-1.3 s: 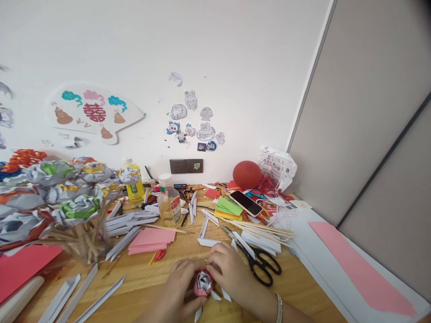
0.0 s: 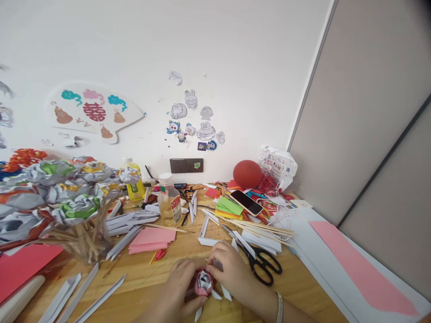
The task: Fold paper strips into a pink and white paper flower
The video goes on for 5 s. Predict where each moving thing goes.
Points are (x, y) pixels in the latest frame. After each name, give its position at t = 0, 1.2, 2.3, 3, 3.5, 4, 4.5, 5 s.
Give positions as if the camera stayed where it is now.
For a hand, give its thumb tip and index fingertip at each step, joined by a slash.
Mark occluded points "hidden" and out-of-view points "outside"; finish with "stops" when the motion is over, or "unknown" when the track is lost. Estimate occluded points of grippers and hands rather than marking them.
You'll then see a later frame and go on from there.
pink and white paper flower: (203, 283) (203, 282) (204, 283) (203, 280) (204, 280) (198, 276) (195, 280) (200, 289)
short wooden stick: hidden hidden hidden hidden hidden (209, 282) (205, 291) (210, 300)
left hand: (202, 296)/(210, 273) (204, 297)/(210, 273) (205, 297)/(210, 273) (203, 294)/(208, 269) (206, 294)/(210, 267) (201, 296)/(206, 273) (202, 282)/(205, 272) (204, 291)/(209, 280)
right hand: (207, 266)/(208, 267) (209, 269)/(209, 268) (204, 267)/(210, 270) (212, 263)/(209, 274) (211, 268)/(209, 277) (210, 274)/(203, 278) (205, 276)/(202, 284) (203, 277)/(204, 279)

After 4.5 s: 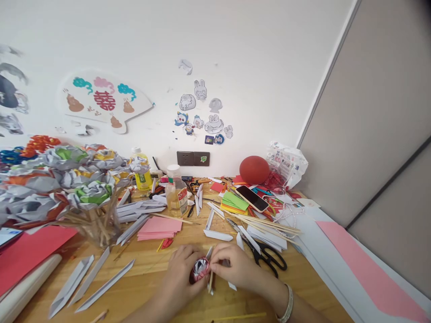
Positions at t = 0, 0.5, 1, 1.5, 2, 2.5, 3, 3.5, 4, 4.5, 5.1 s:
pink and white paper flower: (201, 269) (205, 278) (206, 279) (205, 278) stops
short wooden stick: (211, 280) (214, 289) (213, 289) (211, 289) (211, 289) (212, 289) (211, 288) (211, 288) (211, 288) (211, 289) (209, 297)
left hand: (207, 271)/(210, 262) (209, 280)/(214, 270) (209, 279)/(213, 272) (208, 280)/(211, 273) (207, 279)/(210, 273) (206, 280)/(211, 274) (207, 279)/(211, 273) (207, 280)/(211, 274) (207, 280)/(211, 273) (207, 281)/(210, 274) (206, 294)/(215, 260)

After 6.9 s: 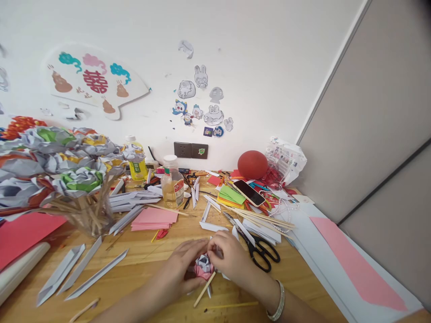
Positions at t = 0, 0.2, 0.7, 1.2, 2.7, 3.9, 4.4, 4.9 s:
pink and white paper flower: (204, 266) (204, 266) (204, 266) (204, 266) (204, 265) (199, 255) (198, 260) (197, 260)
short wooden stick: (205, 289) (205, 289) (205, 289) (205, 289) (205, 289) (215, 263) hidden hidden
left hand: (204, 282)/(213, 244) (205, 280)/(213, 245) (204, 280)/(213, 245) (204, 280)/(212, 246) (201, 280)/(211, 243) (199, 263)/(206, 242) (203, 269)/(210, 246) (202, 268)/(209, 247)
right hand: (212, 252)/(209, 255) (208, 254)/(209, 256) (209, 253)/(210, 258) (211, 253)/(209, 258) (214, 244)/(213, 252) (208, 255)/(205, 257) (204, 264)/(203, 265) (205, 265)/(204, 265)

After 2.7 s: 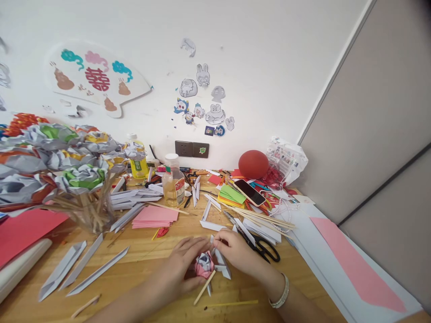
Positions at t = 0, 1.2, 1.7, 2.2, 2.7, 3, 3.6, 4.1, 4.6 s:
pink and white paper flower: (204, 264) (199, 253) (198, 258) stops
short wooden stick: (205, 287) (214, 263) hidden hidden hidden hidden hidden hidden hidden
left hand: (200, 278)/(211, 242) (199, 261)/(207, 241) (203, 267)/(210, 245) (202, 267)/(209, 246) (202, 268)/(209, 246) (202, 266)/(211, 247) stops
right hand: (215, 243)/(213, 251) (208, 254)/(205, 255) (204, 262)/(203, 263) (205, 263)/(204, 264) (201, 266)/(205, 263) (215, 242)/(215, 236) (258, 193)/(255, 190) stops

